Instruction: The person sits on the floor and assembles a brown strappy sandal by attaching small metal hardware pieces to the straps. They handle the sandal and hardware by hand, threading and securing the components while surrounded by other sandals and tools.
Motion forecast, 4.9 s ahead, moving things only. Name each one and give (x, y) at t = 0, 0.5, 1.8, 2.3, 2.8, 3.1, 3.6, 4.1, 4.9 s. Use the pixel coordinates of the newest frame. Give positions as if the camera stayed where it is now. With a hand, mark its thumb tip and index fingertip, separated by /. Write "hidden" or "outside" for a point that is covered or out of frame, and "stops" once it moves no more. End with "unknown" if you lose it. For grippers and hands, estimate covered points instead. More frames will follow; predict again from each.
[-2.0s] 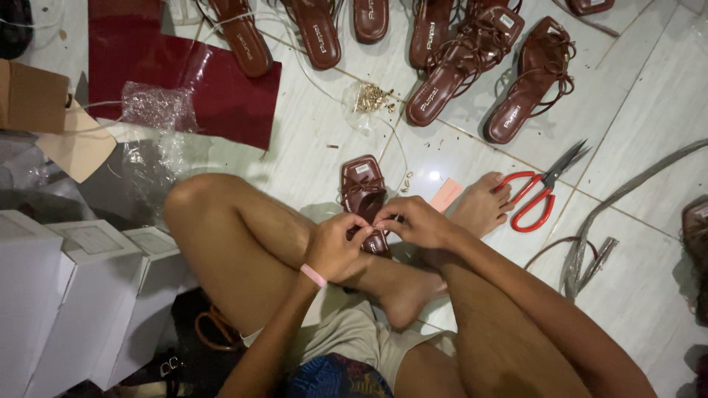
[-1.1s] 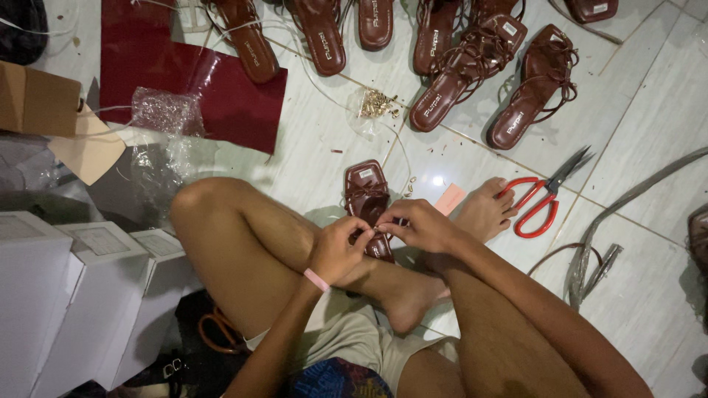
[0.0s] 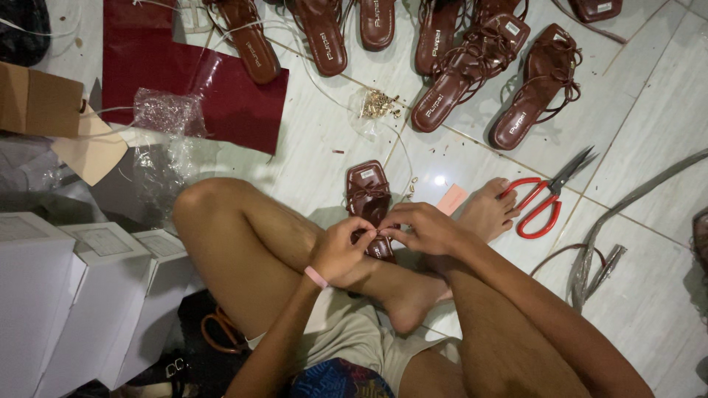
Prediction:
brown strappy sandal: (370, 208) (370, 208) (373, 208) (369, 208) (371, 208) (370, 209) (371, 206) (374, 212) (383, 216)
small gold metal strap cap: (378, 231) (379, 228) (388, 221) (381, 226) (376, 227) (376, 228) (379, 227) (416, 197) (433, 200)
left hand: (373, 234)/(371, 229) (373, 232)/(370, 224) (365, 215)/(364, 210) (367, 226)/(365, 223) (369, 229)/(367, 226) (368, 232)/(368, 229) (373, 232)/(370, 228) (373, 217)/(369, 212) (401, 179)/(405, 177)
right hand: (387, 236)/(382, 228) (388, 230)/(386, 223) (394, 223)/(392, 218) (388, 229)/(384, 225) (384, 231)/(380, 227) (383, 231)/(380, 227) (386, 229)/(383, 225) (418, 202)/(417, 198) (436, 206)/(437, 197)

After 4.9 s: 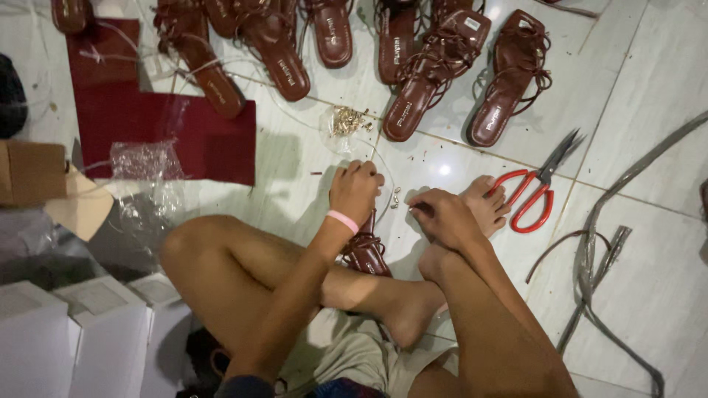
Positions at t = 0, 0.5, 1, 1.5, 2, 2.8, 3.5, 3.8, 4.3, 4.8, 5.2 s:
brown strappy sandal: (363, 230) (355, 233) (365, 233) (367, 233) (361, 235) (355, 231) (347, 231) stops
small gold metal strap cap: (409, 206) (412, 209) (412, 209) (412, 209) (412, 209) (394, 218) (363, 237) (360, 245) stops
left hand: (375, 190)/(377, 187) (378, 196)/(386, 192) (392, 195)/(397, 185) (384, 185)/(387, 180) (380, 188)/(381, 184) (355, 246)/(353, 236) (358, 254)/(358, 245) stops
right hand: (414, 211)/(413, 201) (461, 202)/(461, 192) (516, 194)/(543, 196) (497, 201)/(506, 191) (445, 212)/(450, 214) (397, 222)/(395, 215) (368, 239)/(358, 219) (369, 244)/(352, 220) (374, 243)/(344, 226) (364, 248)/(360, 240) (368, 241)/(365, 235)

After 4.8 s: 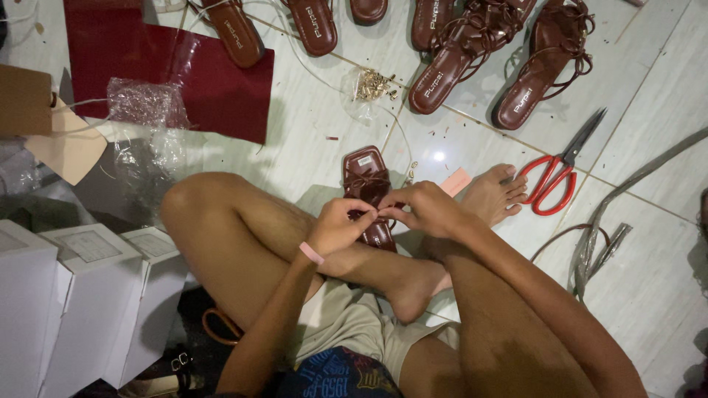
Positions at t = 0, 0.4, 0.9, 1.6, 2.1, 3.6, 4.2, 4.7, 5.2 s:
small gold metal strap cap: hidden hidden hidden hidden hidden hidden (416, 188) (398, 207) (384, 212)
right hand: (385, 214)/(382, 206) (390, 208)/(386, 203) (389, 211)/(384, 206) (389, 218)/(381, 210) (387, 218)/(384, 212) (427, 195)/(426, 182) (418, 191)/(421, 182) (403, 209)/(399, 199) (393, 212)/(387, 207)

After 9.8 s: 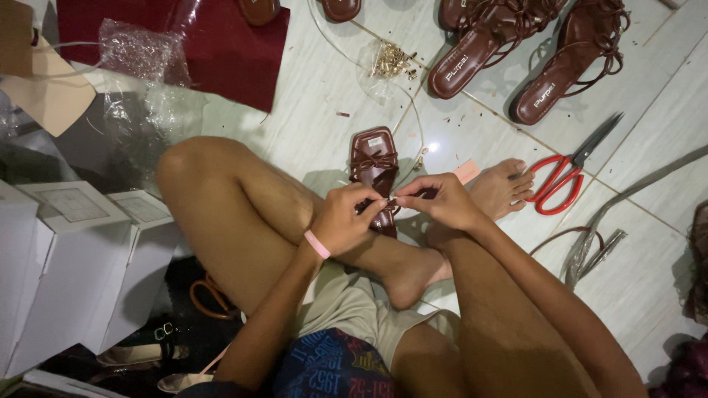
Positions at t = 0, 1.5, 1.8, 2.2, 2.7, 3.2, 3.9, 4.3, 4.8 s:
right hand: (402, 200)/(398, 195) (398, 207)/(394, 200) (398, 206)/(393, 199) (398, 204)/(394, 198) (400, 198)/(394, 191) (396, 200)/(391, 193) (399, 210)/(395, 202) (401, 218)/(392, 210) (399, 217)/(393, 208)

